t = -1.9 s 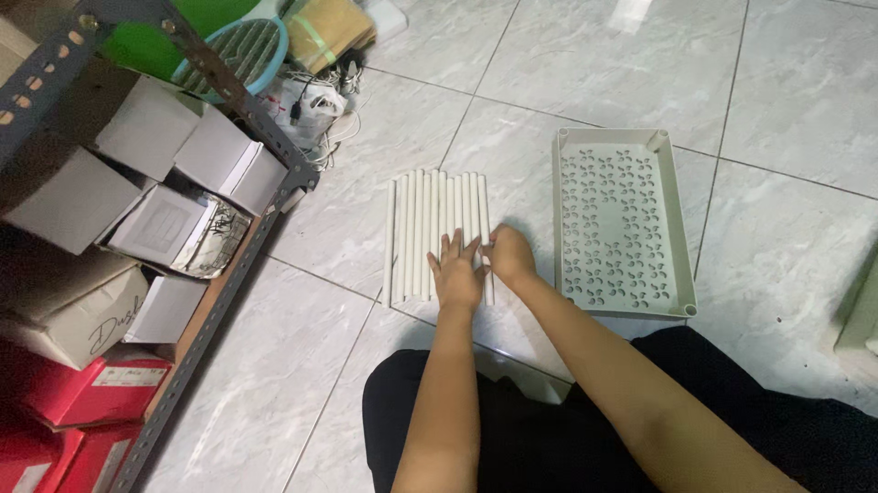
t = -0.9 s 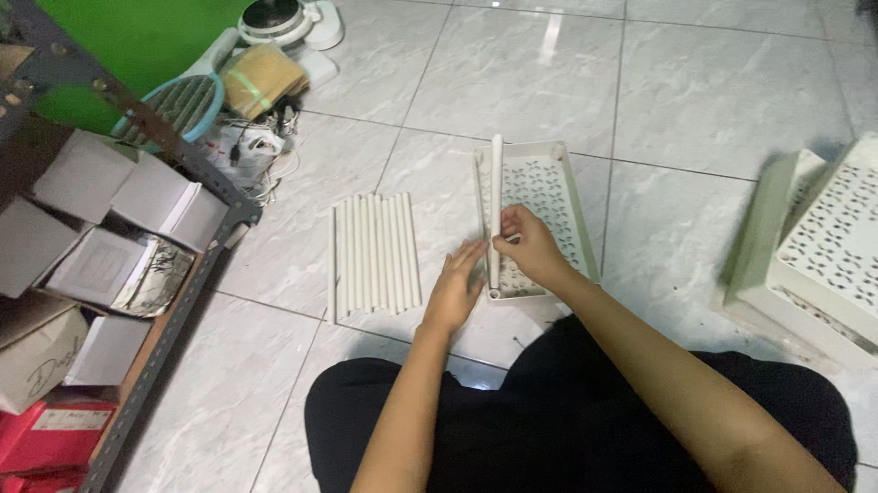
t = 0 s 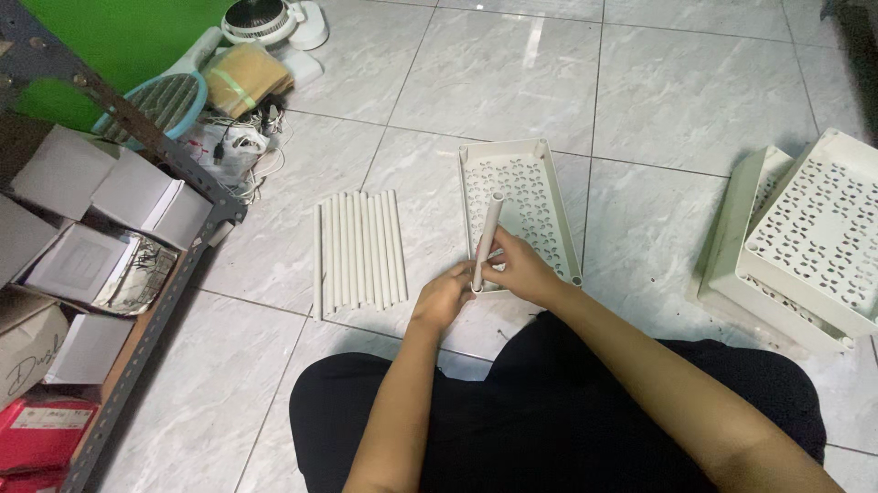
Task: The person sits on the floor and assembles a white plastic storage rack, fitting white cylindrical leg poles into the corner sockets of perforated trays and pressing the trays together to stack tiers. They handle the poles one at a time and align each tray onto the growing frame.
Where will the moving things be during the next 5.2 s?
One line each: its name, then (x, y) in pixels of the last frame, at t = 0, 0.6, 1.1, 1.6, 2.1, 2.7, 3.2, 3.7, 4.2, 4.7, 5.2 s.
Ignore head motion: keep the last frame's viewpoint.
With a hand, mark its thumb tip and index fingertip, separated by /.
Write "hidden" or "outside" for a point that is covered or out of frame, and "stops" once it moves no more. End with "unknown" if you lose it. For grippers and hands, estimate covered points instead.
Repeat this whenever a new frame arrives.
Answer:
left hand: (470, 299)/(474, 280) (472, 299)/(474, 282) (476, 301)/(478, 281) (472, 301)/(476, 285) (471, 300)/(475, 284) (470, 268)/(484, 265) (475, 299)/(481, 276) stops
right hand: (478, 267)/(477, 239) (477, 280)/(472, 261) (470, 270)/(483, 261) (477, 272)/(477, 260) (474, 267)/(478, 257) (464, 262)/(480, 250) (471, 271)/(475, 264) (463, 275)/(473, 260) (469, 271)/(475, 262) (467, 273)/(475, 258) (470, 270)/(473, 266)

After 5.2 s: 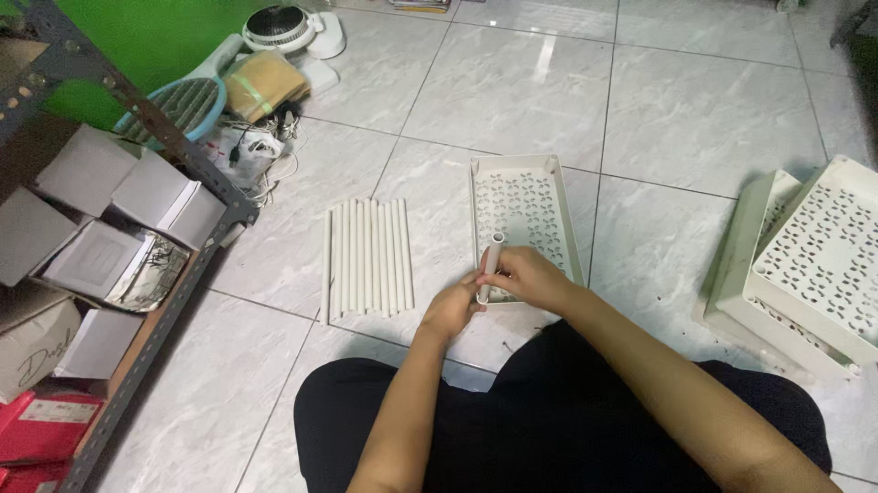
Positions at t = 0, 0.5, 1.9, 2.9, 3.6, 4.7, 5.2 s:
white plastic pole: (491, 267) (487, 266) (469, 262) stops
white plastic pole: (407, 253) (407, 253) (398, 251) (380, 199) (587, 162) (596, 247) (580, 272)
left hand: (476, 308)/(483, 275) (480, 311)/(488, 283) (386, 289)/(385, 261) (382, 264)/(375, 235) (522, 264)/(540, 233) (540, 318)/(542, 311) (528, 314)/(545, 310)
right hand: (478, 281)/(482, 277) (476, 285)/(473, 273) (396, 267)/(409, 253) (389, 242)/(388, 224) (567, 220)/(572, 196) (581, 280)/(586, 263) (568, 303)/(565, 268)

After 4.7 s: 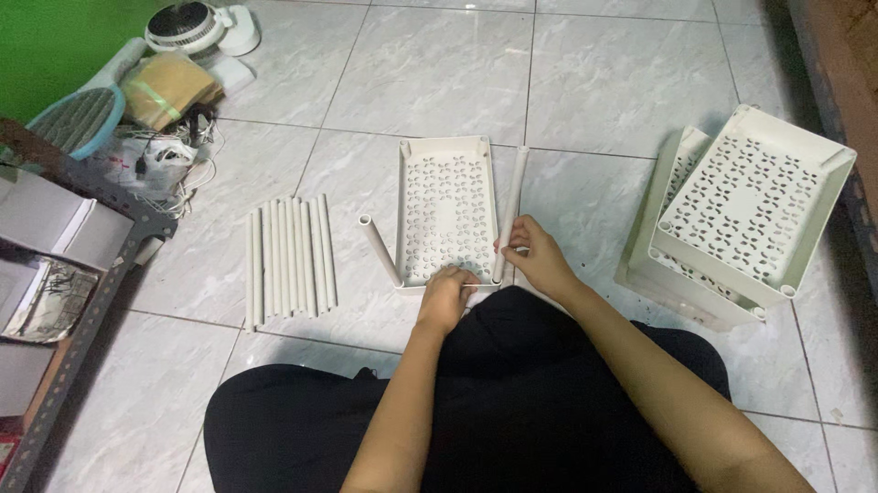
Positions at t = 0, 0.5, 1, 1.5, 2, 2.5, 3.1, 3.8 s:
white plastic pole: (510, 216) (495, 243) (498, 249) (494, 245) (500, 246) stops
right hand: (502, 250)/(506, 233) (488, 274)/(484, 240) (492, 277)/(489, 253) (485, 261)/(495, 253) (488, 268)/(496, 252) (492, 263)/(490, 253) (485, 262)/(500, 253) (488, 266)/(486, 261)

